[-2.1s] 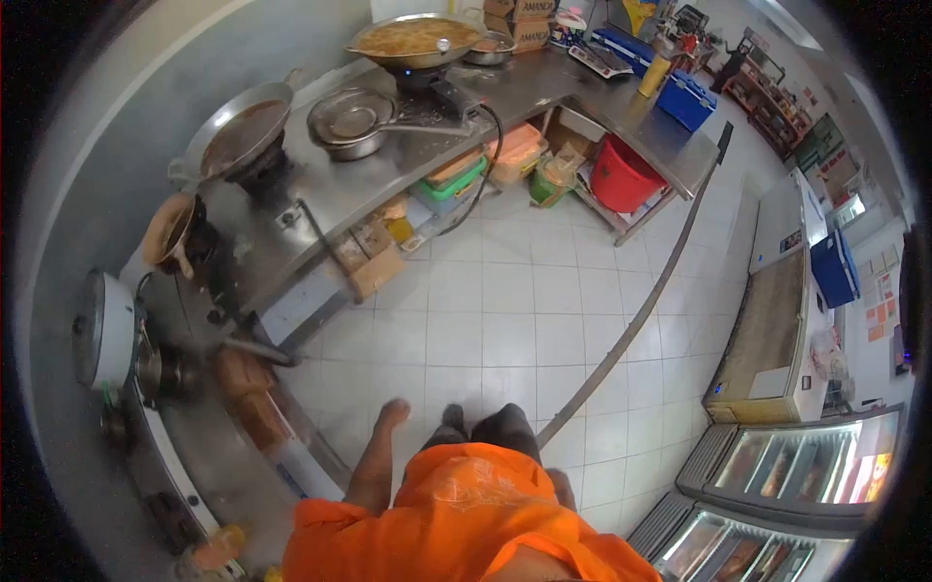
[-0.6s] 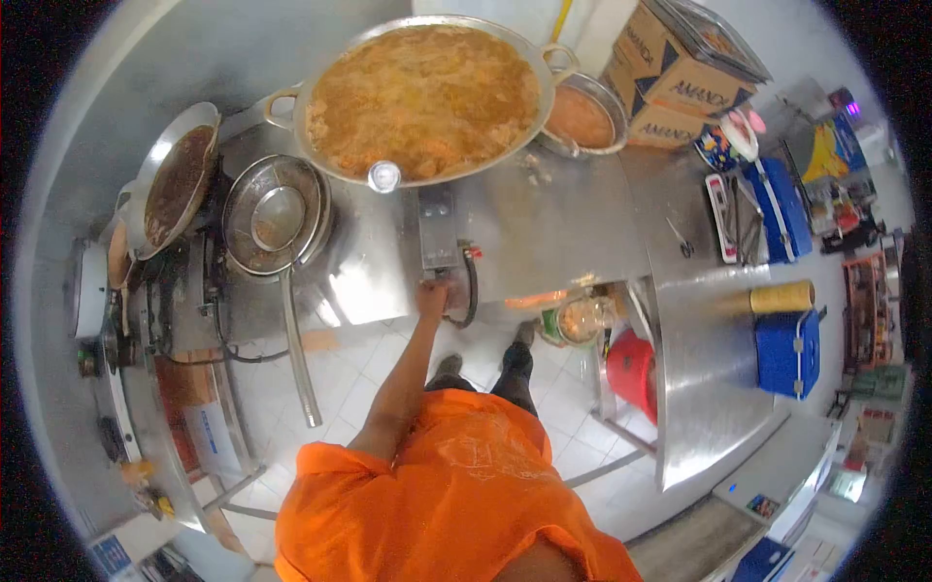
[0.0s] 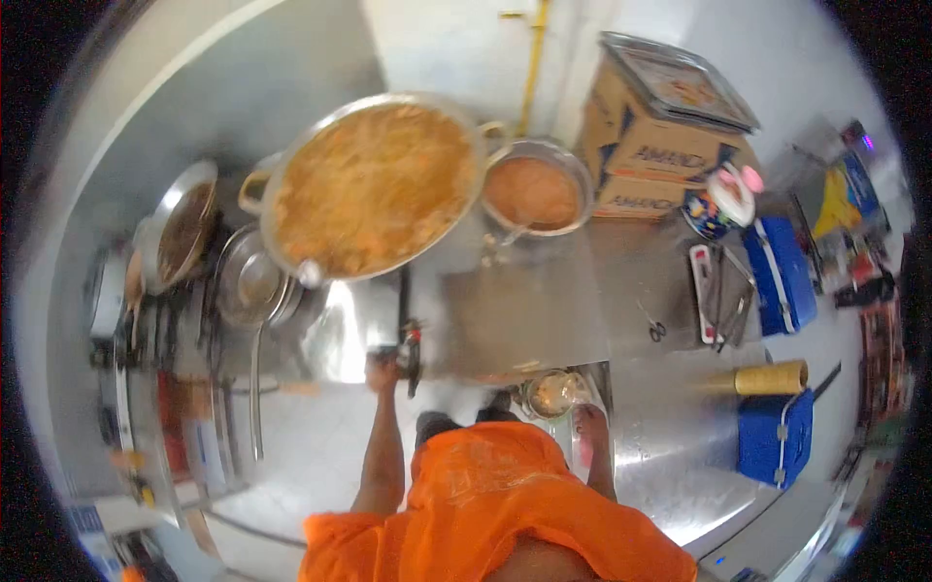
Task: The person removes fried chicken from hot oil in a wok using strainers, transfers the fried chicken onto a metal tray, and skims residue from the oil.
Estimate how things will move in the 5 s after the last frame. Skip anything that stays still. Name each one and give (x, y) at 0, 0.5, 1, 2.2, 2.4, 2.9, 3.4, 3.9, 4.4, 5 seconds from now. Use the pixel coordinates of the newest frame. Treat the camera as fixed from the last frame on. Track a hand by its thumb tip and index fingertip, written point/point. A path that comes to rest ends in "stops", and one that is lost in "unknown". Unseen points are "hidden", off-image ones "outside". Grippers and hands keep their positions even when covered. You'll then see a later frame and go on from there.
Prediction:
rectangular metal tray: (679, 80) (685, 82) (688, 74) (741, 35) (735, 31) (762, 55) (751, 239) (584, 322) (554, 323) (554, 323)
large long-handled strainer: (250, 282) (250, 282) (250, 282) (250, 282) (250, 282) (250, 282) (250, 282) (250, 282) (250, 282) (228, 273)
left hand: (395, 353)/(385, 354) (394, 353)/(384, 358) (398, 352)/(387, 356) (393, 352)/(387, 356) (391, 352)/(388, 356) (393, 353)/(385, 357) (391, 354)/(382, 357) (385, 361)/(380, 360) (237, 411)/(253, 397) (232, 403)/(232, 399)
right hand: (586, 404)/(581, 406) (711, 126)/(706, 139) (727, 75)/(719, 82) (744, 54)/(752, 57) (742, 55)/(749, 58) (758, 71)/(764, 80) (765, 299)/(760, 293) (600, 370)/(603, 364) (454, 371)/(454, 366) (286, 340)/(277, 321)

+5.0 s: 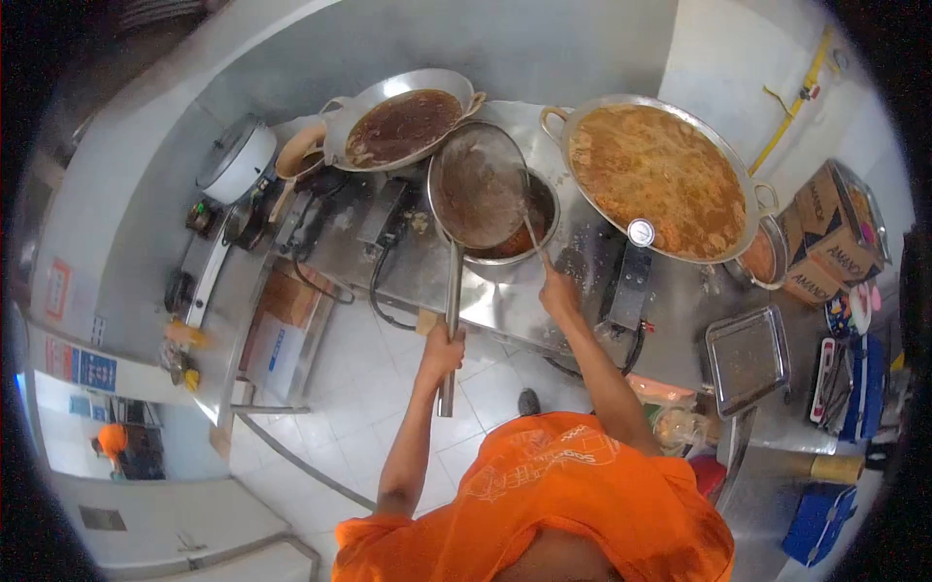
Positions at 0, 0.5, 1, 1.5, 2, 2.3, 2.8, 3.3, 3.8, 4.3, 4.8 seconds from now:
large long-handled strainer: (476, 189) (485, 175) (471, 74) (628, 77) (624, 99) (622, 114) (610, 139) (625, 164) (645, 168) stops
small fine-mesh skimmer: (498, 204) (497, 191) (598, 122) (735, 214) (744, 221) (755, 212) (760, 178) (739, 187) (719, 167) (705, 148) (687, 144)
left hand: (463, 330)/(457, 324) (452, 320)/(445, 310) (455, 258)/(456, 265) (554, 152)/(539, 146) (569, 167)/(556, 162) (581, 194)/(566, 191) (606, 219)/(605, 229) (628, 234)/(627, 235) (647, 242)/(645, 247) (635, 224)/(635, 234) (629, 226)/(627, 233)
right hand: (548, 285)/(541, 262) (523, 297)/(520, 273) (615, 307)/(611, 280) (703, 365)/(704, 344) (732, 361)/(730, 343) (751, 348)/(749, 335) (790, 267)/(791, 253) (762, 257)/(767, 264) (743, 239)/(740, 232) (733, 221)/(729, 214) (736, 225)/(728, 211)

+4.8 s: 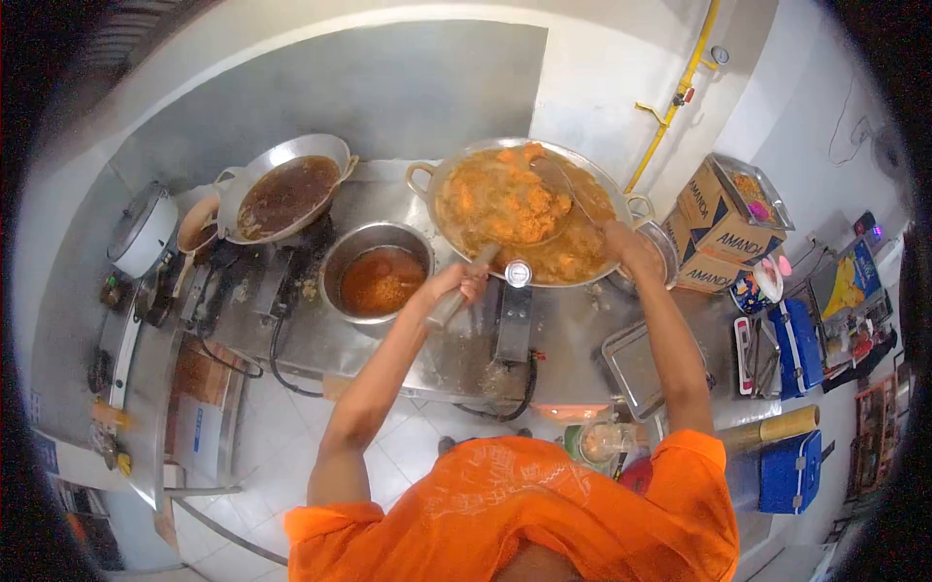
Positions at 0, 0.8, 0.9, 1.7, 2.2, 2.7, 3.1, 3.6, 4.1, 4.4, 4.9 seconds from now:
large long-handled strainer: (515, 208) (495, 201) (492, 201) (500, 200) (508, 189) (530, 187) (537, 194) (463, 182) (353, 218) (340, 241) (348, 261)
small fine-mesh skimmer: (552, 176) (550, 180) (551, 179) (579, 173) (601, 180) (598, 190) (597, 194) (517, 174) (402, 197) (469, 165) (511, 188)
left hand: (486, 267)/(485, 274) (484, 272)/(479, 274) (482, 272)/(477, 274) (472, 281)/(472, 281) (496, 290)/(498, 285) (539, 285)/(531, 285) (566, 302)/(558, 298) (469, 323)/(465, 311) (308, 365)/(310, 352) (298, 394)/(302, 380) (329, 375)/(329, 367)
right hand: (605, 242)/(596, 231) (608, 250)/(599, 233) (610, 251)/(600, 233) (617, 257)/(615, 238) (624, 269)/(623, 257) (620, 275)/(614, 263) (617, 257)/(610, 256) (548, 257)/(542, 254) (425, 291)/(425, 284) (481, 277)/(488, 262) (513, 303)/(522, 291)

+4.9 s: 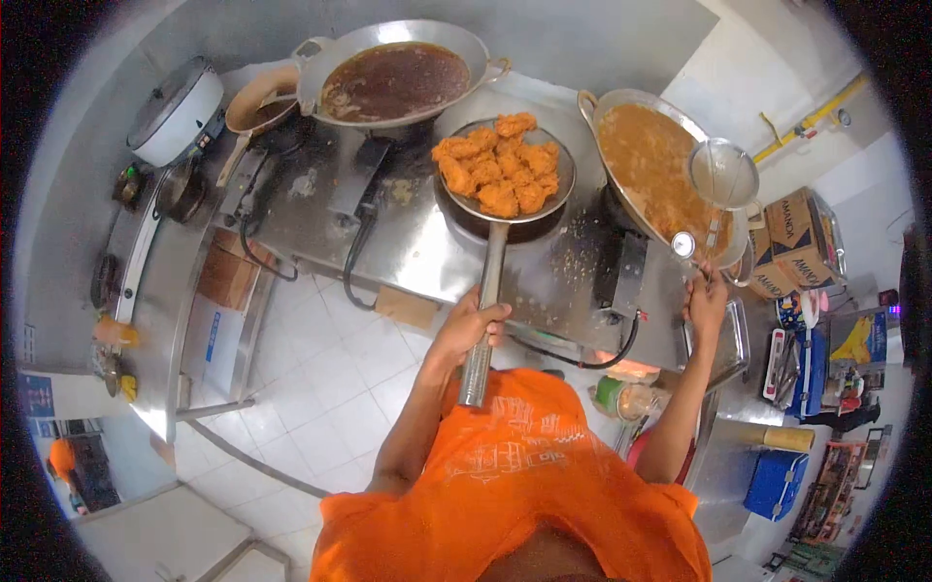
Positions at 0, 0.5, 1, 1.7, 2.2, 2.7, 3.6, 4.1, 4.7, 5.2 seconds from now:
small fine-mesh skimmer: (722, 173) (750, 183) (753, 195) (689, 197) (677, 150) (672, 139) (703, 174) (699, 161) (542, 129) (562, 152)
left hand: (509, 313)/(503, 302) (507, 323)/(500, 308) (455, 311)/(461, 311) (461, 405)/(458, 401) (484, 407)/(479, 403) (487, 422)/(482, 417) (437, 361)/(441, 351) (518, 339)/(511, 327) (436, 312)/(432, 313) (391, 291)/(388, 290)
right hand: (698, 275)/(701, 265) (724, 279)/(724, 271) (759, 276)/(764, 279) (719, 242)/(722, 248) (702, 213)/(705, 221) (697, 208)/(699, 215) (740, 246)/(739, 250) (745, 251)/(742, 254) (612, 240)/(613, 247) (599, 250)/(600, 253)

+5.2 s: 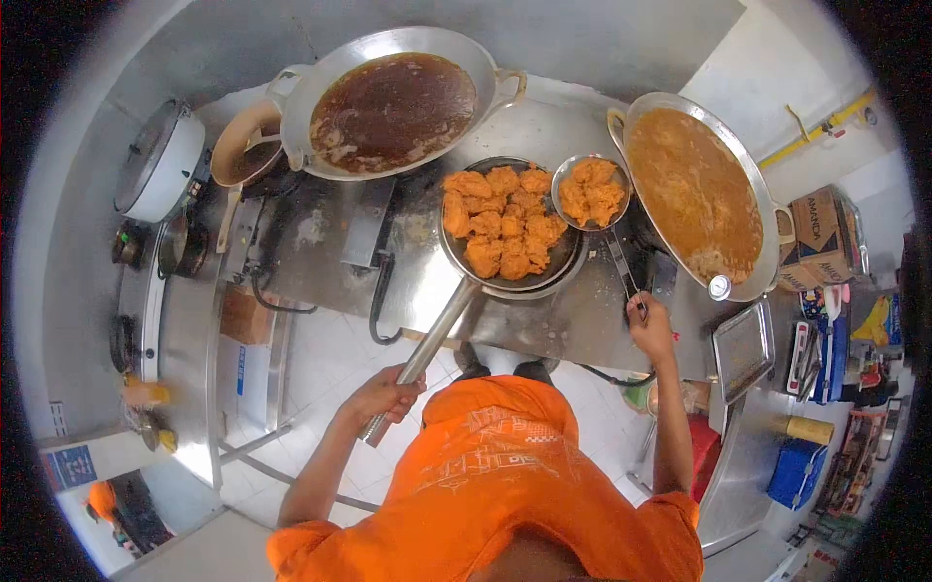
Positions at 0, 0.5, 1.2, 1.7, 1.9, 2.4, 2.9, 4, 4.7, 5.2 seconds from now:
small fine-mesh skimmer: (591, 192) (573, 181) (510, 194) (539, 157) (542, 154) (593, 131) (760, 175) (704, 210) (699, 171) (697, 166)
left hand: (425, 387)/(421, 383) (435, 395)/(432, 390) (465, 404)/(461, 399) (458, 397)/(454, 390) (456, 395)/(454, 387) (408, 344)/(431, 351) (417, 406)/(417, 404) (509, 444)/(509, 440) (477, 430)/(484, 430) (375, 415)/(364, 403)
right hand: (634, 306)/(634, 308) (622, 307)/(621, 289) (560, 327)/(558, 287) (588, 310)/(590, 269) (588, 309)/(590, 268) (589, 309)/(598, 278) (776, 287)/(777, 287) (755, 277)/(757, 284) (735, 245)/(735, 254) (736, 251)/(733, 257)

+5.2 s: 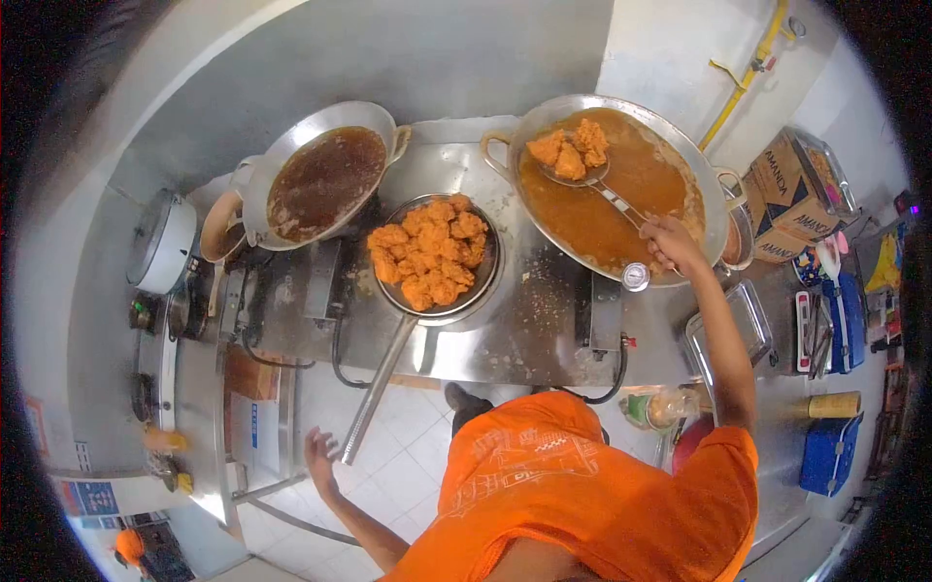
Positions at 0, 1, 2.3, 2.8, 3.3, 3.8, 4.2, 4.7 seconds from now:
large long-handled strainer: (433, 258) (433, 257) (439, 281) stops
small fine-mesh skimmer: (574, 156) (565, 179) (421, 189) (455, 203) (452, 203) (452, 204) (442, 204) (435, 212)
left hand: (323, 438)/(318, 429) (370, 395)/(368, 391) (278, 317)/(286, 308) (274, 303)/(284, 296) (273, 307)/(283, 300) (273, 309)/(284, 303) (274, 311)/(286, 303) (277, 326)/(290, 315)
right hand: (646, 230)/(647, 238) (631, 258)/(631, 270) (503, 278)/(506, 286) (526, 292)/(532, 289) (524, 287)/(530, 283) (523, 287)/(529, 282) (521, 290)/(525, 280) (518, 299)/(512, 276)

